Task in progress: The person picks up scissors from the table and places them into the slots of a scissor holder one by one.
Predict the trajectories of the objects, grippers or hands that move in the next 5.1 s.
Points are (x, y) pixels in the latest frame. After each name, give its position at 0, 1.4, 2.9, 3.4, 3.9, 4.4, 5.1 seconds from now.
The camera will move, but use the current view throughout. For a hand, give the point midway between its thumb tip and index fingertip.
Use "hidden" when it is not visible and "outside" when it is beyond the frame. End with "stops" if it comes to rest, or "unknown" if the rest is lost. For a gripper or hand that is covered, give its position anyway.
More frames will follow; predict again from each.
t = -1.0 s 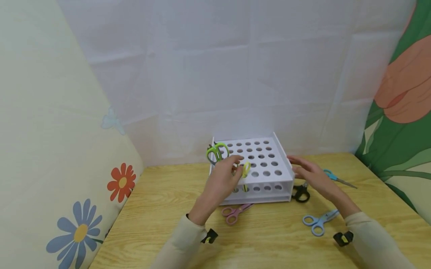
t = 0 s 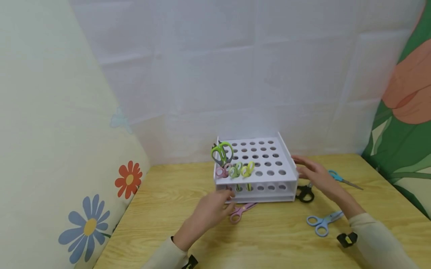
pink scissors: (241, 211) (244, 214) (253, 220) (249, 201) (245, 201) (252, 179) (252, 158)
left hand: (228, 200) (230, 223) (239, 226) (239, 200) (237, 191) (236, 167) (238, 150)

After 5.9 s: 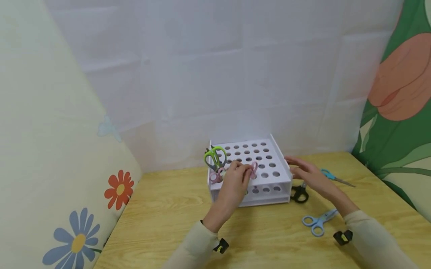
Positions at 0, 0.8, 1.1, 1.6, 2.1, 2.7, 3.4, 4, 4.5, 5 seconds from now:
teal-handled scissors: (335, 179) (335, 179) (335, 179) (335, 179) (335, 179) (335, 179) (335, 179) (323, 176) (332, 181) (329, 175)
left hand: (244, 169) (244, 167) (218, 152) (194, 155) (201, 160) stops
right hand: (279, 162) (280, 162) (280, 163) (279, 164) (281, 164) (295, 160) (310, 168) (317, 174) (319, 173) (315, 168)

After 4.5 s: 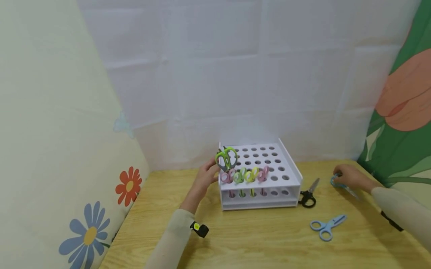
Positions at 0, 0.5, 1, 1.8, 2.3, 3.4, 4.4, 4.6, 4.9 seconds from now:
teal-handled scissors: (343, 185) (341, 179) (332, 168) (296, 156) (275, 163) (274, 174) stops
right hand: (326, 178) (324, 173) (315, 158) (288, 145) (268, 156) (267, 170) (273, 166) (285, 160) (299, 159)

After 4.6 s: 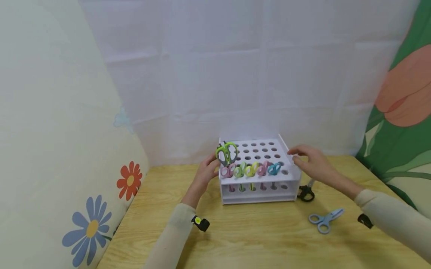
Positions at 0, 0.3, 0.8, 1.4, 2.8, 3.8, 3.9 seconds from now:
black-handled scissors: (307, 191) (307, 191) (307, 191) (306, 189) (308, 187) (323, 149) (321, 143)
right hand: (284, 156) (298, 154) (293, 180) (291, 191) (298, 185) (314, 141) (314, 135)

